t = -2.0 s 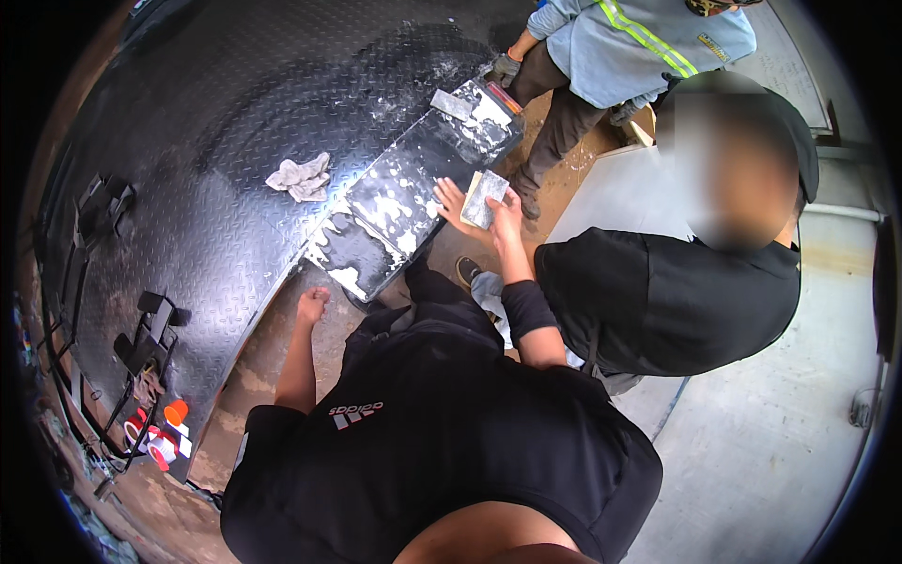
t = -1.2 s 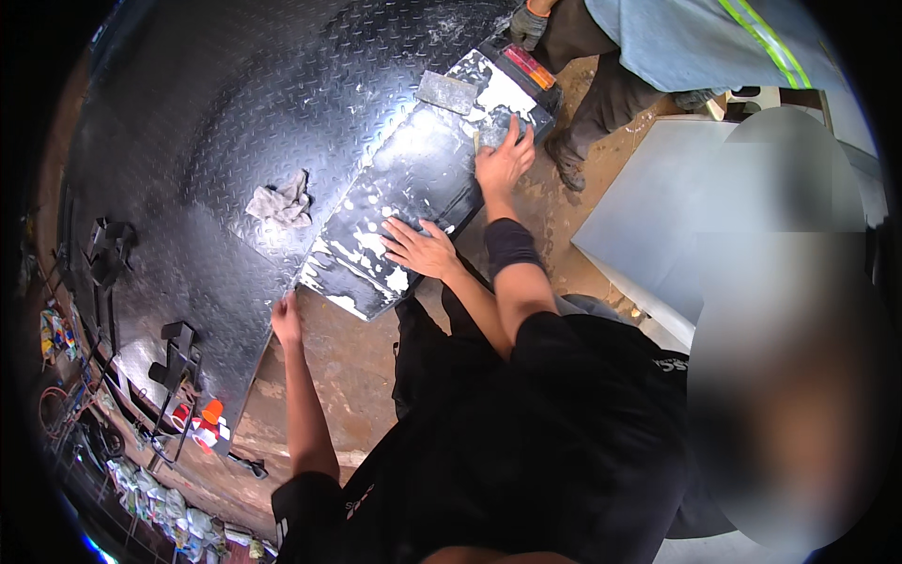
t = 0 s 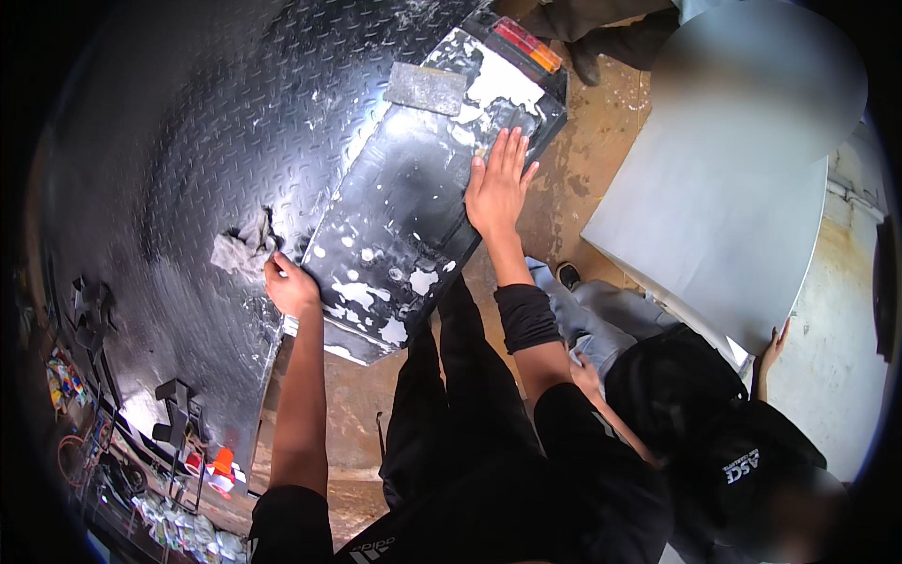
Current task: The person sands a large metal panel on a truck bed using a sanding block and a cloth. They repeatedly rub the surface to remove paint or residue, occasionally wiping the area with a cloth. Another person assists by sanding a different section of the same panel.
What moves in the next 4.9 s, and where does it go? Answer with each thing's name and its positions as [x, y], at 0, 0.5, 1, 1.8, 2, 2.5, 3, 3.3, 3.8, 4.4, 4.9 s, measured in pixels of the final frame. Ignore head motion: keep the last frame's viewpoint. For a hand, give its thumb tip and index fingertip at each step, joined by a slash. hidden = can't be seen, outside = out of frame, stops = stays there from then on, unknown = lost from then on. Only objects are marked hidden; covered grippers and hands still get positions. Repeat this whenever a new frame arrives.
gray and yellow sanding block: [496, 159] [504, 117] [499, 74] [489, 114] [494, 73] [487, 75] [490, 89] hidden hidden hidden [520, 125]
left hand: [276, 251]/[279, 260] [280, 262]/[279, 268] [277, 263]/[279, 269] [276, 270]/[278, 274] [280, 263]/[281, 268] [276, 266]/[276, 271] [279, 269]/[281, 273] [280, 265]/[282, 270] [282, 269]/[284, 273] [279, 262]/[280, 268] [275, 268]/[274, 275]
right hand: [481, 154]/[511, 128] [484, 115]/[508, 87] [478, 78]/[498, 51] [472, 111]/[485, 80] [475, 76]/[490, 46] [466, 78]/[481, 48] [467, 96]/[472, 63] [460, 61]/[460, 31] [497, 85]/[498, 54] [516, 83]/[524, 54] [499, 124]/[521, 97]

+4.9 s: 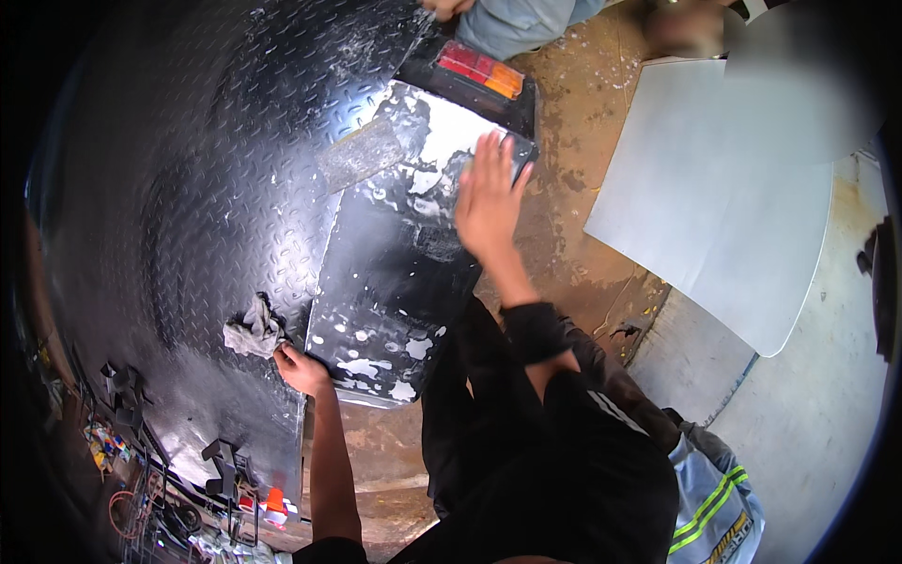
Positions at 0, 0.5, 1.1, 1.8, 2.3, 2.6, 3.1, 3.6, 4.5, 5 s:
gray and yellow sanding block: [489, 171] [488, 165] [487, 159] [455, 197] hidden hidden hidden hidden hidden hidden

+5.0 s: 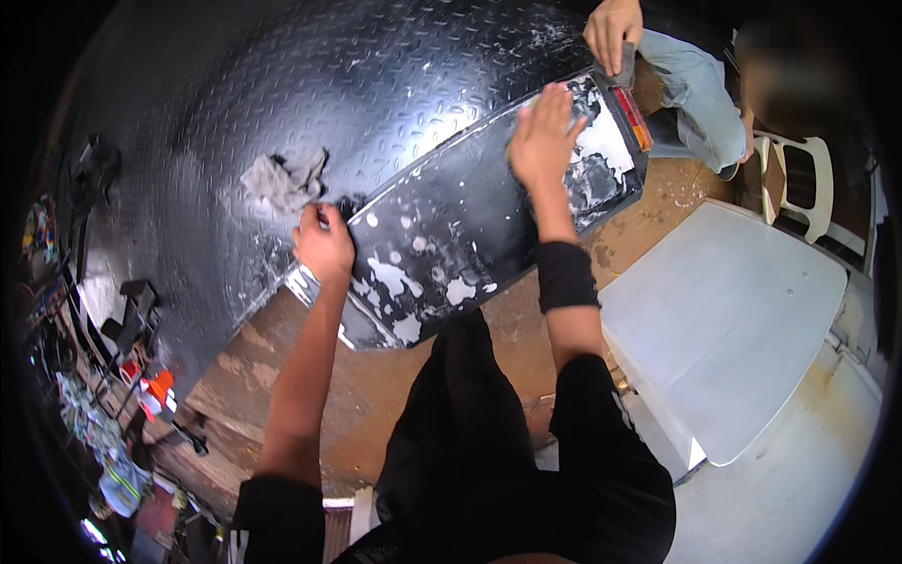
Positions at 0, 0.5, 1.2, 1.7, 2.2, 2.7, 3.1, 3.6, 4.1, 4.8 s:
left hand: [328, 207]/[324, 212] [327, 204]/[322, 210] [319, 205]/[314, 208] [321, 205]/[314, 210] [328, 217]/[322, 226] [319, 215]/[314, 219] [314, 210]/[302, 213] [314, 210]/[306, 213] [319, 211]/[311, 215] [319, 214]/[310, 220]
right hand: [524, 112]/[552, 88] [518, 154]/[546, 126] [587, 152]/[616, 139] [586, 156]/[617, 142] [585, 165]/[617, 150] [577, 156]/[608, 138] [576, 156]/[607, 144] unknown

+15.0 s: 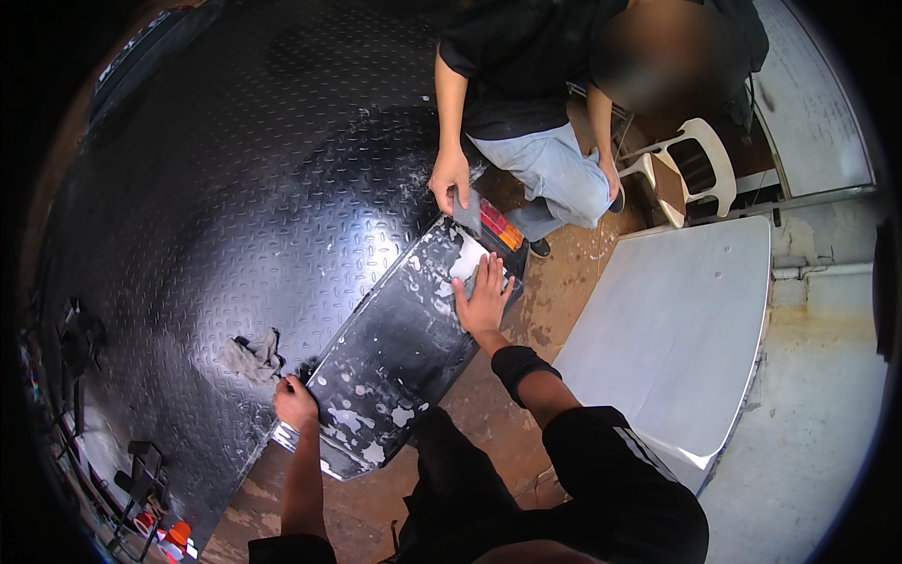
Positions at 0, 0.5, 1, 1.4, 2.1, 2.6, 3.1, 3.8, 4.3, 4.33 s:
gray and yellow sanding block: hidden hidden [486, 278] [486, 278] [455, 264] [463, 291] [463, 299] [456, 231] hidden hidden

